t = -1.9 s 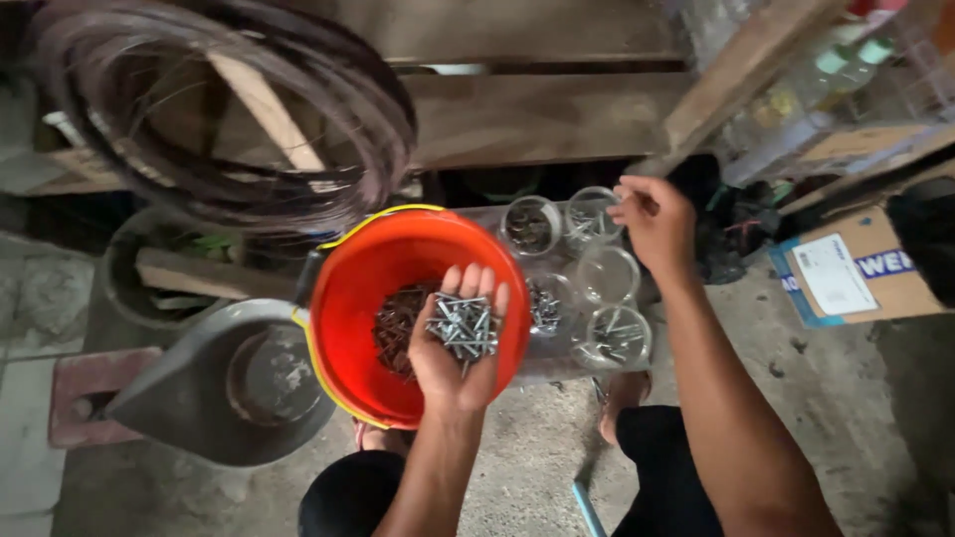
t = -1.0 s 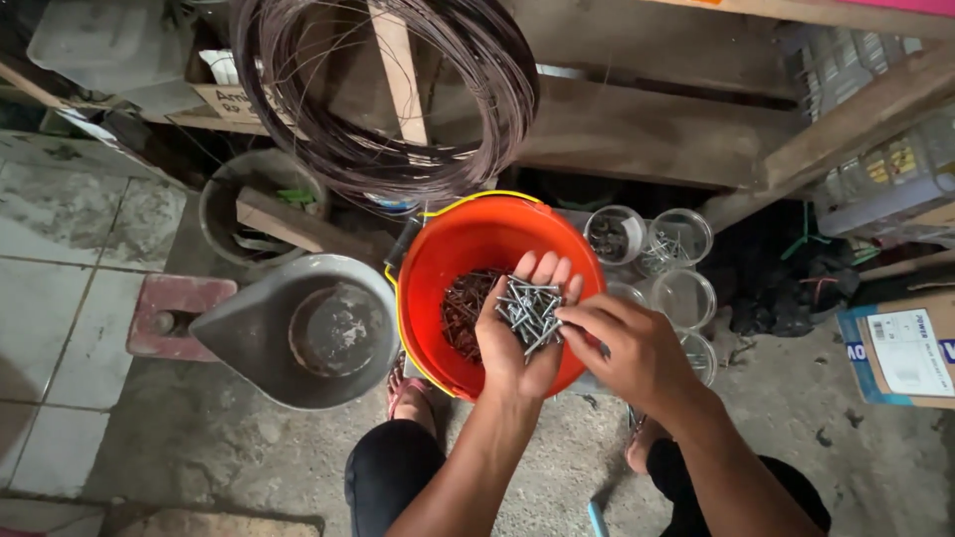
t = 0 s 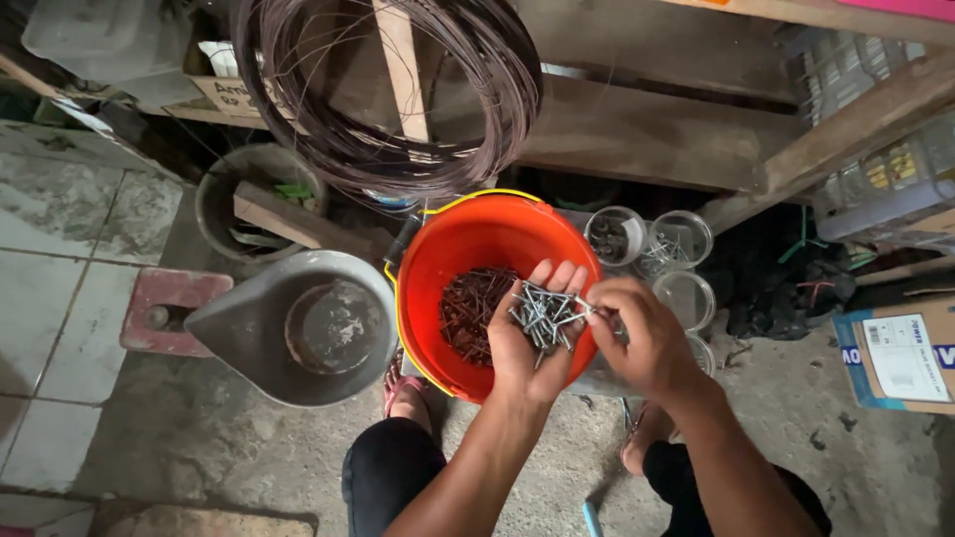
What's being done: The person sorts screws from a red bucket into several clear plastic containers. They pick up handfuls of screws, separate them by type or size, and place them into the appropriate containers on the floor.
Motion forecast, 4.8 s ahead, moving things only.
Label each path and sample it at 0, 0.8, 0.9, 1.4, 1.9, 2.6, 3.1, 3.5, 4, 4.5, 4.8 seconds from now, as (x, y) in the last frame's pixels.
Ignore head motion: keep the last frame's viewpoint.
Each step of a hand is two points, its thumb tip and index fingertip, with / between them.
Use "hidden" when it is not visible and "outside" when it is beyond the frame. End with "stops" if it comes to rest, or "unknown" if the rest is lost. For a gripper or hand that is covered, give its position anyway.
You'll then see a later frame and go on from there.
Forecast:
silver screw: (583, 306) (742, 212) (729, 211) hidden hidden hidden hidden hidden hidden hidden hidden
silver screw: hidden hidden hidden hidden hidden hidden (561, 329) (568, 322) (699, 250) (683, 242) hidden
right hand: (584, 315)/(589, 300) (728, 233)/(740, 230) (716, 234)/(729, 229) (707, 230)/(704, 226) (581, 320)/(573, 298) (583, 316)/(581, 312) (567, 342)/(566, 332) (572, 329)/(570, 316) (730, 257)/(722, 247) (703, 250)/(702, 234) (689, 232)/(693, 211)

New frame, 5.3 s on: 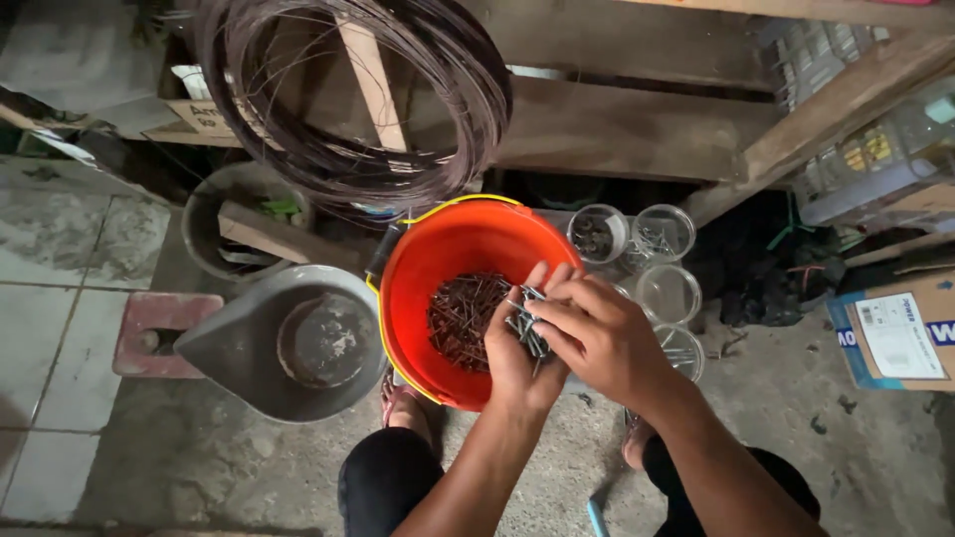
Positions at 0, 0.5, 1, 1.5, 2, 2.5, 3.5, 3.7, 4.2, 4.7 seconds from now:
silver screw: hidden (552, 296) (549, 297) (559, 306) (564, 300) (702, 228) hidden hidden hidden hidden
silver screw: hidden hidden hidden hidden hidden hidden hidden hidden (557, 312) (658, 307)
left hand: (519, 293)/(544, 267) (517, 290)/(546, 263) (524, 292)/(550, 264) (526, 294)/(553, 268) (523, 294)/(552, 269) (506, 290)/(534, 263) (517, 290)/(545, 268) (521, 286)/(547, 271) (506, 280)/(536, 250) (505, 283)/(535, 253)
right hand: (532, 322)/(527, 307) (568, 300)/(561, 292) (556, 307)/(562, 296) (557, 314)/(555, 292) (563, 307)/(556, 293) (712, 242)/(709, 228) (561, 303)/(549, 281) (563, 299)/(540, 285) (563, 322)/(558, 309) (673, 315)/(662, 299)

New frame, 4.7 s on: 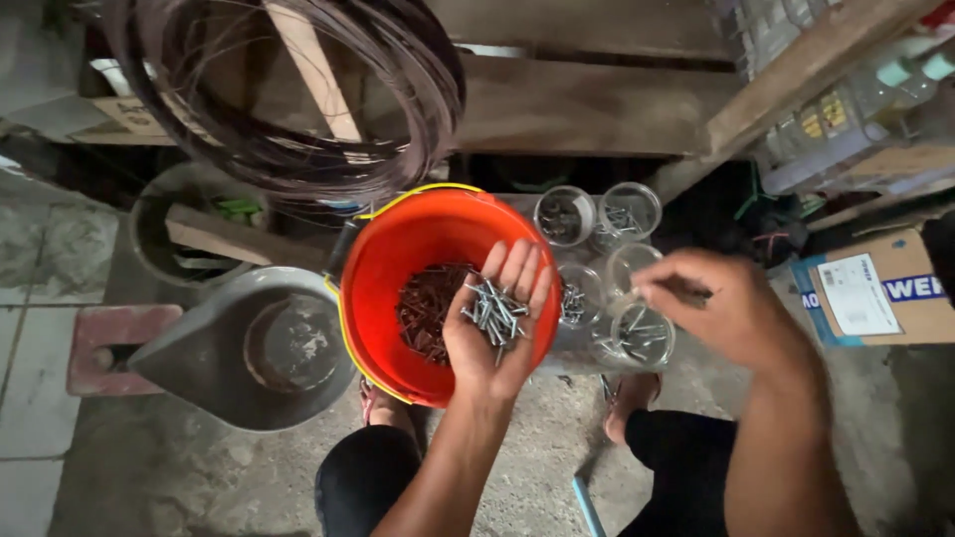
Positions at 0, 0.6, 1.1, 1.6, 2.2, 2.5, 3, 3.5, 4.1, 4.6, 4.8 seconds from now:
handful of silver screws: (494, 312) (508, 310) (513, 316) (510, 319) (519, 325) (519, 323) (517, 321) (510, 318) (510, 323) (478, 317) (479, 316)
silver screw: hidden hidden hidden hidden hidden hidden hidden (527, 312) (544, 287) (644, 252) (651, 249)
left hand: (474, 278)/(502, 245) (488, 276)/(517, 240) (497, 277)/(527, 248) (491, 280)/(523, 248) (502, 271)/(524, 267) (503, 280)/(530, 267) (500, 285)/(536, 253) (492, 283)/(525, 245) (491, 283)/(526, 247) (457, 278)/(486, 239) (461, 278)/(489, 240)
right hand: (643, 300)/(631, 285) (604, 317)/(599, 302) (521, 307)/(509, 280) (550, 268)/(546, 251) (523, 302)/(509, 284) (534, 305)/(527, 287) (564, 301)/(550, 280) (543, 337)/(540, 308) (563, 294)/(554, 280) (671, 259)/(658, 244) (670, 256)/(662, 246)

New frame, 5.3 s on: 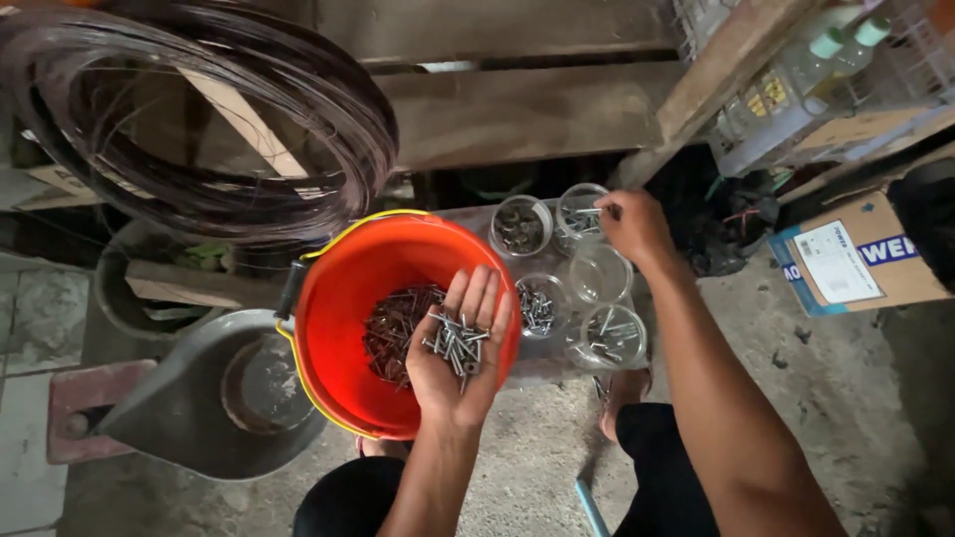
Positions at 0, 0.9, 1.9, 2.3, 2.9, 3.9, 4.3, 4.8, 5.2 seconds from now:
handful of silver screws: (455, 342) (482, 348) (478, 346) (477, 345) (474, 343) (459, 335) (461, 338) (466, 337) (457, 339)
silver screw: hidden hidden hidden hidden hidden hidden (470, 328) (486, 296) (612, 226)
left hand: (435, 309)/(462, 270) (459, 309)/(501, 281) (453, 302)/(499, 287) (452, 301)/(492, 286) (450, 302)/(493, 275) (437, 310)/(476, 268) (438, 310)/(473, 267) (440, 306)/(471, 264) (433, 307)/(464, 266)
right hand: (604, 211)/(596, 201) (502, 301)/(484, 275) (482, 326)/(475, 314) (497, 316)/(489, 307) (508, 303)/(493, 274) (466, 359)/(460, 328) (471, 343)/(463, 322) (510, 286)/(491, 275) (621, 226)/(606, 217)

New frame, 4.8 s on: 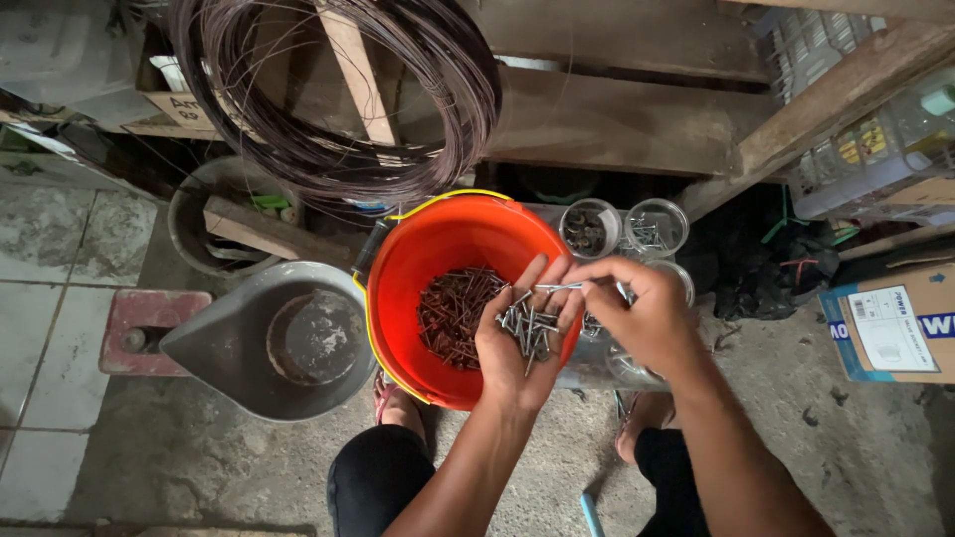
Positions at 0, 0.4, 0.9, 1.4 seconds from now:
silver screw: (560, 288) (696, 243) (714, 267) (699, 258)
right hand: (586, 282)/(569, 268) (705, 245)/(692, 233) (736, 229)/(711, 224) (733, 224)/(677, 223)

